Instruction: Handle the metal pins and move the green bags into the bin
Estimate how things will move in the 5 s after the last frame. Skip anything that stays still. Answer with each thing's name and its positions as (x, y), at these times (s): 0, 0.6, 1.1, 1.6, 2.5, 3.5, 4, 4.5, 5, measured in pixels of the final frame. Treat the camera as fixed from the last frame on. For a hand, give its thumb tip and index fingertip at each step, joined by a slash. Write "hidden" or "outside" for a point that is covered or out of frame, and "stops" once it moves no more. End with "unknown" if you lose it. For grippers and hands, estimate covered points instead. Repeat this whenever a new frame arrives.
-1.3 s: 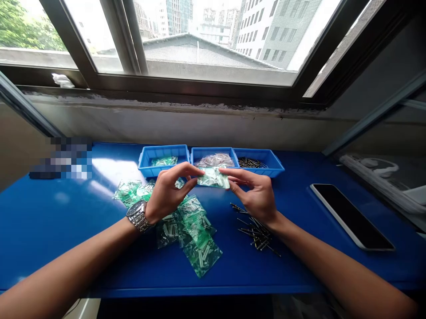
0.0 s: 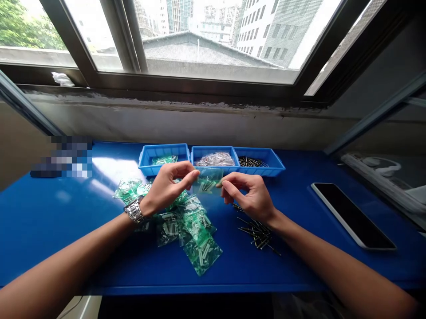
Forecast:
small green bag of white parts: (210, 181) (165, 160) (165, 160) (165, 160) (165, 160) (165, 160) (165, 160) hidden hidden
small green bag of white parts: (192, 206) (192, 206) (200, 194) (208, 180) (213, 177) (214, 180) (213, 175) (173, 153) (163, 160)
left hand: (203, 174)/(195, 185) (168, 148)/(168, 144) (194, 214)/(194, 212) (203, 173)/(197, 177) (207, 181)/(201, 185) (208, 179)/(201, 185) (199, 177)/(204, 168) (170, 143)/(164, 157) (177, 157)/(181, 156)
right hand: (221, 183)/(219, 192) (219, 191)/(214, 196) (221, 187)/(216, 193) (226, 174)/(219, 185) (221, 183)/(216, 179) (222, 178)/(225, 192) (226, 178)/(220, 164) (219, 189)/(219, 200) (212, 213)/(210, 212)

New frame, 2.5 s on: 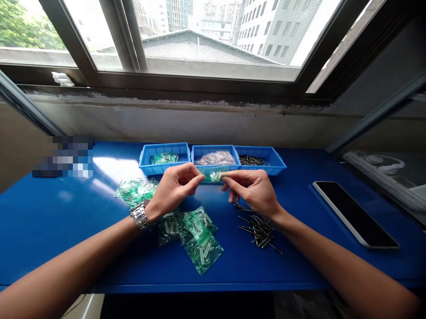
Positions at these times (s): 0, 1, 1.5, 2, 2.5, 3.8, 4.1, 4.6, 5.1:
small green bag of white parts: (214, 175) (215, 179) (214, 174) (173, 152) (164, 159) stops
small green bag of white parts: (198, 222) (198, 222) (198, 222) (198, 222) (198, 222) (212, 178) stops
left hand: (208, 179)/(202, 184) (209, 178)/(202, 184) (200, 176)/(205, 167) (170, 142)/(165, 156) (178, 156)/(182, 155) (206, 180)/(200, 183) (206, 180)/(201, 183) (201, 176)/(204, 168) (207, 179)/(198, 185)
right hand: (222, 181)/(217, 178) (223, 176)/(226, 191) (227, 176)/(221, 163) (220, 188)/(220, 198) (213, 212)/(211, 210) (218, 182)/(218, 190) (219, 183)/(215, 184) (225, 180)/(218, 164) (221, 180)/(224, 195)

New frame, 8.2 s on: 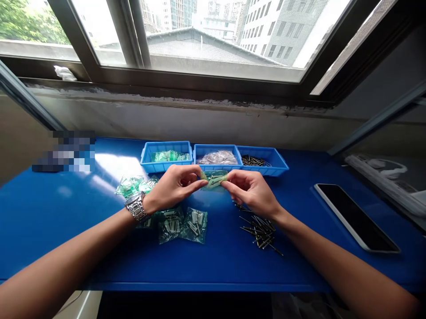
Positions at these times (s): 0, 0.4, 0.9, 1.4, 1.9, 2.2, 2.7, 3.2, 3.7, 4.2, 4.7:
small green bag of white parts: (214, 180) (213, 179) (214, 178) (214, 179) (214, 175) (204, 165) (169, 156) stops
small green bag of white parts: (195, 224) (195, 224) (195, 224) (195, 224) (195, 224) (195, 224) (195, 224) (208, 204) (214, 180) (214, 177) (216, 175)
left hand: (212, 184)/(203, 188) (203, 178)/(209, 171) (204, 178)/(209, 171) (211, 179)/(203, 187) (205, 178)/(208, 173) (199, 165)/(192, 173) (176, 146)/(175, 142) (194, 163)/(194, 168) (210, 180)/(205, 185) (208, 180)/(210, 180) (206, 176)/(210, 169)
right hand: (220, 187)/(222, 189) (224, 182)/(219, 172) (222, 184)/(217, 170) (221, 184)/(219, 190) (224, 182)/(218, 168) (222, 186)/(219, 198) (210, 255)/(195, 217) (214, 201)/(213, 206) (221, 182)/(215, 181) (224, 181)/(217, 175) (226, 182)/(222, 164)

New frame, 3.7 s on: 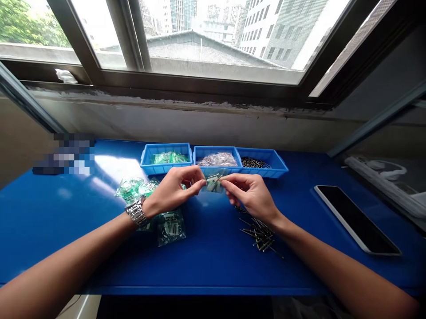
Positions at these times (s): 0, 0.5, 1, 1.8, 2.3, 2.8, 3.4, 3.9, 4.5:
small green bag of white parts: (214, 183) (214, 179) (216, 177) (215, 178) (216, 186) (168, 154) stops
small green bag of white parts: (175, 182) (175, 182) (175, 182) (175, 182) (175, 182) (175, 182) (179, 185) (209, 178) (215, 181)
left hand: (209, 182)/(205, 187) (208, 182)/(209, 182) (206, 178)/(210, 171) (209, 178)/(208, 181) (210, 181)/(204, 190) (168, 146)/(165, 147) (175, 189)/(185, 183) (209, 177)/(208, 177) (215, 180)/(206, 188)
right hand: (221, 184)/(215, 183) (224, 183)/(217, 177) (226, 184)/(222, 166) (223, 183)/(218, 181) (222, 185)/(224, 198) (221, 189)/(217, 197) (220, 193)/(216, 201) (217, 187)/(214, 181) (222, 182)/(215, 182)

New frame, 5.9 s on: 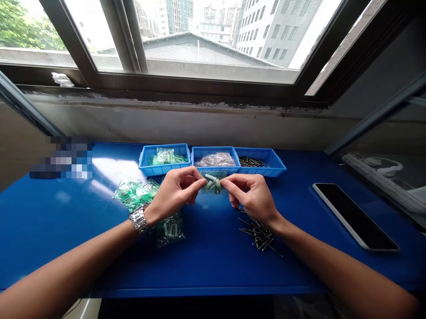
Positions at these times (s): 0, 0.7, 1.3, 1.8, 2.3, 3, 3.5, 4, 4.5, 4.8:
small green bag of white parts: (212, 183) (213, 180) (165, 155) stops
small green bag of white parts: (175, 199) (175, 199) (175, 199) (180, 198) (205, 188) (212, 179) stops
left hand: (212, 181)/(203, 189) (208, 183)/(205, 184) (159, 142)/(156, 135) (188, 201)/(182, 194) (201, 175)/(199, 178) (210, 183)/(203, 188) (212, 183)/(202, 189) (206, 180)/(206, 177) (202, 178)/(206, 171) (208, 178)/(200, 186)
right hand: (220, 182)/(220, 192) (221, 183)/(214, 178) (217, 190)/(215, 198) (217, 192)/(214, 200) (221, 182)/(217, 186) (217, 186)/(218, 188) (218, 184)/(217, 188) (219, 184)/(212, 174) (225, 182)/(217, 164) (220, 182)/(226, 197)

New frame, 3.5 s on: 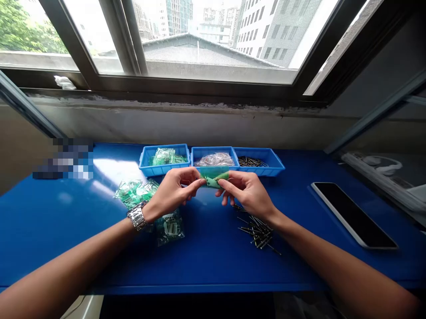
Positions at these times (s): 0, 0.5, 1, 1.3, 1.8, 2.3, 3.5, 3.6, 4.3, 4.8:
small green bag of white parts: (213, 179) (212, 179) (214, 178) (213, 178) (212, 175) (212, 179) (169, 156) stops
small green bag of white parts: (170, 228) (170, 228) (170, 228) (170, 228) (170, 228) (170, 228) (177, 230) (184, 223) (209, 181) (211, 179)
left hand: (211, 183)/(201, 189) (205, 180)/(205, 177) (200, 178)/(205, 171) (207, 178)/(199, 185) (206, 177)/(203, 177) (206, 176)/(196, 187) (180, 241)/(184, 217) (189, 227)/(191, 211) (210, 179)/(201, 178) (210, 176)/(201, 183)
right hand: (217, 183)/(216, 187) (218, 183)/(211, 174) (224, 181)/(216, 164) (219, 181)/(225, 196) (221, 180)/(215, 174) (220, 180)/(226, 198) (213, 199)/(214, 208) (213, 198)/(213, 206) (215, 185)/(216, 192) (218, 181)/(215, 183)

